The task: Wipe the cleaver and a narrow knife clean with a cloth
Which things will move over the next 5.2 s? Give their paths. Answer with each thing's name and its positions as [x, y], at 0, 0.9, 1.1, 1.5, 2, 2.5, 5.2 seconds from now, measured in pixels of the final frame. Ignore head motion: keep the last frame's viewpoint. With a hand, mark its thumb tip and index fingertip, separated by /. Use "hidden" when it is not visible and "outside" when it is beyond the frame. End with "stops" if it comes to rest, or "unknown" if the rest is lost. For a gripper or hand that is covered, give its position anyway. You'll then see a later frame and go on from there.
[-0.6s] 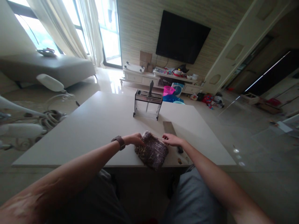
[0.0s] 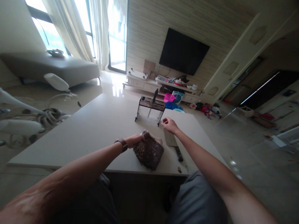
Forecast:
brown patterned cloth: [149, 151] [142, 143] [142, 143] [144, 143] [145, 144] [147, 143] [132, 117]
black-handled honing steel (narrow knife): [153, 103] [158, 90] [167, 72] [165, 105] [168, 130] [169, 131] [144, 135]
left hand: [147, 140]/[146, 141] [138, 136]/[137, 136] [138, 135]/[138, 136] [140, 133]/[140, 137] [143, 136]/[143, 137] [148, 138]/[147, 138] [125, 102]/[134, 102]
right hand: [162, 123]/[162, 122] [160, 71]/[163, 72] [171, 54]/[173, 56] [169, 88]/[171, 91] [175, 122]/[178, 123] [179, 124]/[181, 126] [154, 146]/[153, 146]

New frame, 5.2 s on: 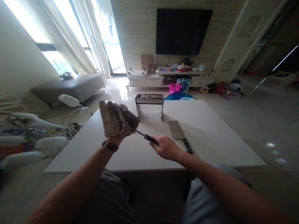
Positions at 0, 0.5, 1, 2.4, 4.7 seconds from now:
brown patterned cloth: [119, 119] [130, 122] [140, 124] [119, 117] [137, 123]
black-handled honing steel (narrow knife): [142, 134] [142, 127] [148, 132] [142, 130] [144, 131]

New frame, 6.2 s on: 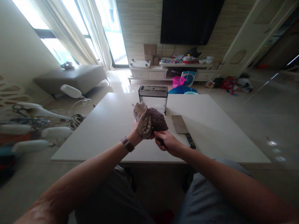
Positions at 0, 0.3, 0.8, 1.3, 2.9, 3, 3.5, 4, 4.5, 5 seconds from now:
brown patterned cloth: hidden hidden hidden [131, 111] hidden [124, 106] [149, 116] [151, 117] [132, 106] [131, 107]
black-handled honing steel (narrow knife): [154, 133] [148, 125] [144, 125] [147, 119] [147, 123] [147, 123] [155, 123] [157, 128] [147, 121] [149, 118]
right hand: [152, 131]/[153, 138] [152, 132]/[152, 139] [150, 138]/[155, 137] [157, 129]/[158, 134] [156, 130]/[156, 137] [156, 131]/[156, 137] [159, 127]/[158, 132] [156, 127]/[159, 133] [155, 129]/[156, 135] [156, 130]/[160, 132]

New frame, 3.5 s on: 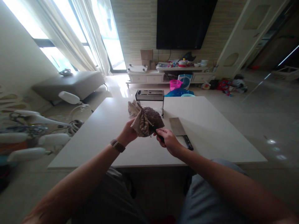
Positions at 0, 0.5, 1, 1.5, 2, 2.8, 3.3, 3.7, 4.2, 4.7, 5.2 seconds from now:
brown patterned cloth: [145, 119] [148, 120] [128, 111] [128, 111] [146, 121] [128, 109] [125, 111] [140, 115] [143, 117] stops
black-handled honing steel (narrow knife): [151, 126] [153, 131] [144, 124] [146, 121] [153, 129] [144, 125] [144, 125] [150, 124] [152, 128] [144, 125] [149, 126]
left hand: [141, 116]/[144, 111] [145, 118]/[146, 115] [126, 106]/[127, 100] [123, 108]/[126, 101] [144, 118]/[145, 116] [127, 106]/[125, 102] [123, 106]/[125, 100] [137, 114]/[139, 110] [140, 114]/[140, 111] unknown
right hand: [155, 130]/[155, 135] [153, 130]/[155, 136] [151, 132]/[152, 138] [153, 133]/[157, 135] [152, 133]/[156, 134] [152, 135]/[155, 137] [153, 136]/[156, 137] [154, 132]/[157, 134] [154, 133]/[156, 133] [153, 136]/[157, 138] [153, 132]/[157, 136]

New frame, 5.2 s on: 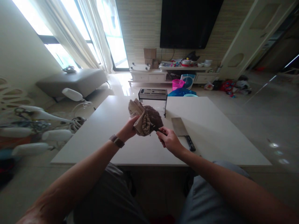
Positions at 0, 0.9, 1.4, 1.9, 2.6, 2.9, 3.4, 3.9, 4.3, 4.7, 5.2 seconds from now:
brown patterned cloth: [145, 118] [146, 118] [142, 116] [138, 115] [148, 119] [139, 114] [143, 117] [147, 119] [149, 122] [140, 117] [131, 112]
black-handled honing steel (narrow knife): [152, 125] [154, 128] [146, 124] [148, 124] [155, 132] [149, 126] [148, 125] [154, 128] [156, 131] [147, 124] [147, 126]

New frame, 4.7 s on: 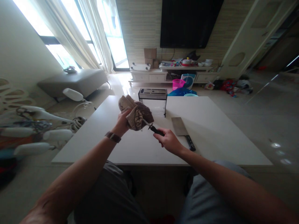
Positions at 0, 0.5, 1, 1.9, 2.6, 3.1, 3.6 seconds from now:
brown patterned cloth: [140, 117] [131, 112] [123, 109] [149, 119] [146, 115] [138, 112] [130, 109]
black-handled honing steel (narrow knife): [147, 123] [147, 125] [148, 123] [154, 128] [153, 127] [147, 126] [148, 125]

